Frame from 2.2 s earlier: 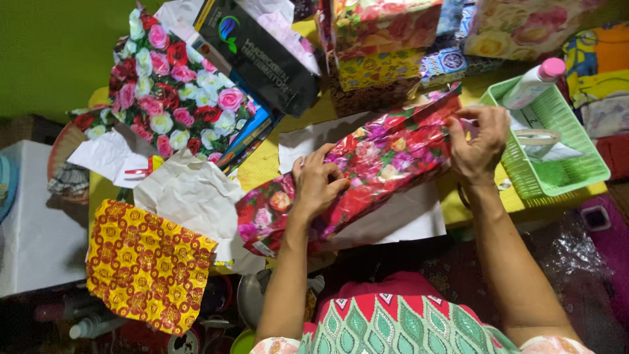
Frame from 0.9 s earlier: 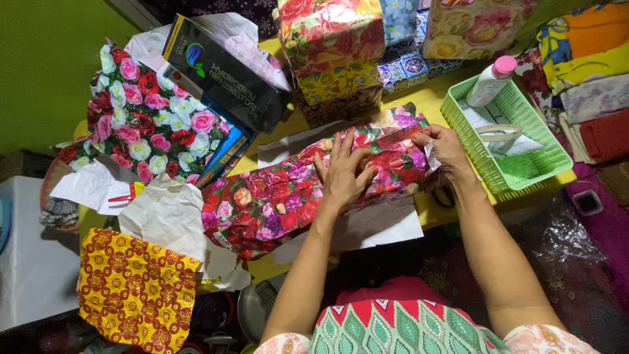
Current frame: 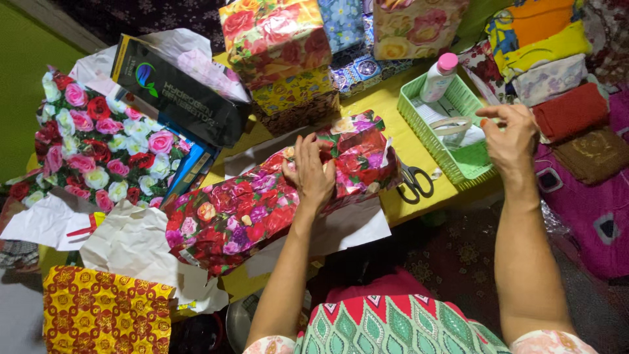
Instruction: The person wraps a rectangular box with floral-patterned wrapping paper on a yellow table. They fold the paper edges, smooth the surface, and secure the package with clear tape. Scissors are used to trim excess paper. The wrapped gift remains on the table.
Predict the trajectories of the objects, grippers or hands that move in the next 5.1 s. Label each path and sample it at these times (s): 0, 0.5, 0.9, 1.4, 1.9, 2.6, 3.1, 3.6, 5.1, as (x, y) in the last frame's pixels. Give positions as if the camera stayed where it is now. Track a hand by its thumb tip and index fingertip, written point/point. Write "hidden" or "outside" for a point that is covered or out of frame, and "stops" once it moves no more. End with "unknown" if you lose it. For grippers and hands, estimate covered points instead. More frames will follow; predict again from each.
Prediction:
roll of clear tape: (451, 128) (451, 128) (463, 118) (459, 129) (458, 137) hidden hidden hidden (438, 125)
black-handled scissors: (410, 177) (410, 177) (410, 177) (410, 177) (410, 177) (410, 177) (410, 177) (410, 177) (433, 206)
green plastic basket: (452, 128) (452, 128) (452, 128) (452, 128) (452, 128) (459, 127) (465, 131) (466, 133) (460, 130)
left hand: (331, 162)/(325, 146) (450, 189)/(459, 169) (442, 161)/(433, 138) (438, 134)/(435, 135) (439, 140)/(438, 141) (436, 147)/(436, 147) (434, 152)/(436, 153) (422, 174)/(428, 172) (415, 171)/(420, 170)
right hand: (485, 121)/(481, 116) (470, 133)/(470, 117) (466, 129)/(473, 123) (462, 130)/(469, 125) (461, 127)/(468, 120) (458, 123)/(468, 115) (455, 126)/(468, 119) (448, 129)/(462, 122) (457, 222)/(447, 204)

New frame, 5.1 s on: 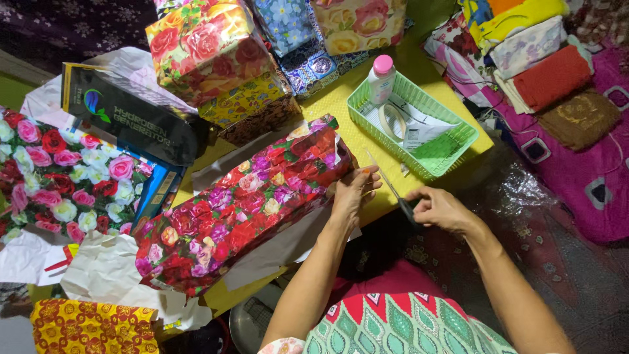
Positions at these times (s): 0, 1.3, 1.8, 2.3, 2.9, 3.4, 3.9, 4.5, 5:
black-handled scissors: (400, 200) (416, 189) (376, 173) (384, 175) stops
left hand: (366, 171)/(374, 169) (364, 172)/(370, 171) (361, 188)/(370, 190) (329, 200)/(339, 197) (281, 220)/(294, 207) (277, 203)/(268, 181) (279, 202)/(272, 188) (279, 201)/(261, 188) (222, 227)/(210, 213)
right hand: (413, 218)/(405, 200) (422, 203)/(415, 186) (386, 189)/(383, 178) (347, 201)/(346, 192) (301, 205)/(300, 201) (277, 190)/(279, 181) (271, 177)/(272, 169) (258, 155)/(254, 138) (235, 219)/(214, 208)

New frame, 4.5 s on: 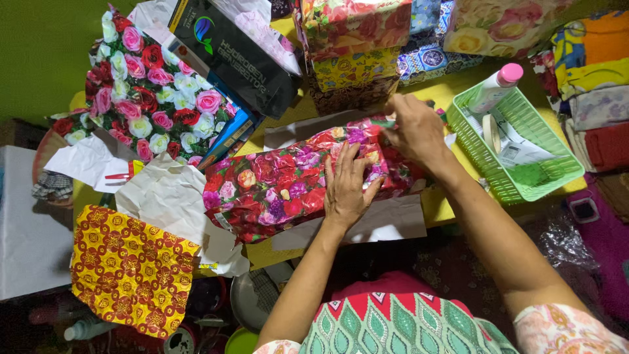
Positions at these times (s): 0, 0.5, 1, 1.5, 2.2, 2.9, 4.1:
long box in red floral wrapping paper: (322, 177) (332, 171) (336, 171) (334, 168) (331, 163) (351, 172) (351, 172)
roll of clear tape: (490, 135) (490, 135) (490, 135) (490, 135) (490, 135) (516, 145) (526, 133)
left hand: (381, 179)/(369, 160) (311, 186)/(305, 168) (261, 193)/(256, 191) (269, 196)/(259, 180) (267, 184)/(261, 181) (519, 211)/(520, 194) (499, 169)/(498, 165)
right hand: (381, 126)/(389, 109) (343, 182)/(331, 164) (338, 190)/(331, 164) (303, 208)/(293, 188) (289, 202)/(280, 179) (551, 147)/(552, 140) (534, 154)/(543, 152)

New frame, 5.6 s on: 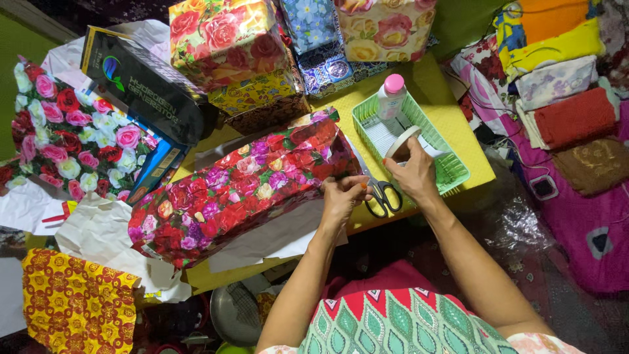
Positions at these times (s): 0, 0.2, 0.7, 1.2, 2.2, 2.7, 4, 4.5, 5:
long box in red floral wrapping paper: (242, 190) (242, 190) (242, 190) (242, 190) (242, 190) (242, 190) (229, 180) (233, 177) (236, 177)
roll of clear tape: (402, 144) (401, 144) (387, 137) stops
black-handled scissors: (375, 187) (375, 187) (368, 186) (374, 215) (397, 218) (359, 194) (310, 206) stops
left hand: (361, 185)/(365, 180) (362, 183)/(365, 179) (356, 185)/(360, 181) (354, 179)/(357, 180) (351, 179)/(354, 184) (331, 192)/(337, 192) (167, 225)/(157, 214) (167, 213)/(160, 209) (162, 211)/(159, 208)
right hand: (387, 159)/(396, 151) (392, 159)/(404, 146) (374, 212)/(371, 193) (379, 245)/(383, 221) (400, 230)/(397, 215) (366, 219)/(368, 197) (169, 216)/(164, 208) (170, 210)/(167, 203) (162, 204)/(161, 198)

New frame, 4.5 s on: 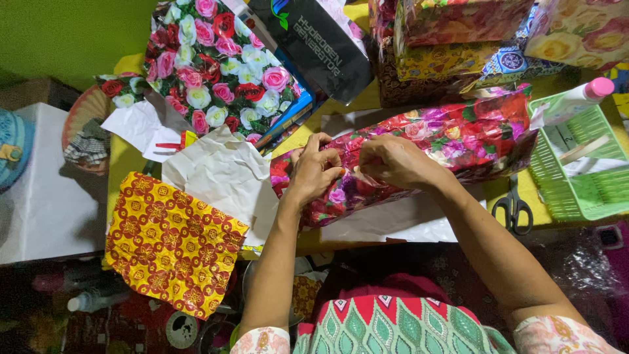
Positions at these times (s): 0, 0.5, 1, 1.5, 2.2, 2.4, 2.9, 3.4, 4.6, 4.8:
long box in red floral wrapping paper: (401, 157) (400, 158) (400, 157) (399, 158) (389, 168) (393, 166) (382, 167) (380, 170) (366, 169) (359, 170)
left hand: (343, 174)/(336, 168) (334, 171)/(334, 167) (339, 173)/(333, 166) (345, 172)/(333, 147) (463, 174)/(462, 130) (463, 177)/(467, 139) (478, 165)/(467, 145) (474, 164)/(465, 149) (455, 172)/(449, 157) (446, 174)/(441, 160)
right hand: (367, 173)/(365, 164) (349, 164)/(351, 157) (344, 160)/(348, 121) (362, 139)/(368, 127) (474, 185)/(501, 166) (515, 160)/(559, 144) (478, 162)/(520, 129) (465, 192)/(463, 166) (477, 135)/(468, 112) (469, 135)/(468, 129)

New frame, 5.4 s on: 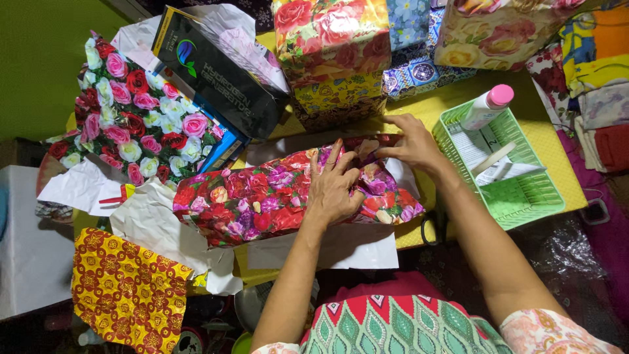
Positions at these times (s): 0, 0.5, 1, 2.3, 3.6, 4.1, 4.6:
long box in red floral wrapping paper: (293, 192) (296, 194) (290, 193) (295, 193) (344, 208) (343, 210) (349, 213)
left hand: (359, 194)/(356, 178) (362, 195)/(360, 178) (361, 194)/(356, 181) (365, 194)/(366, 184) (358, 136)/(357, 123) (336, 139)/(336, 148) (354, 140)/(366, 126)
right hand: (383, 151)/(385, 124) (392, 146)/(396, 134) (375, 230)/(363, 199) (405, 183)/(410, 168) (434, 178)/(435, 167) (427, 173)/(428, 160) (432, 188)/(433, 178)

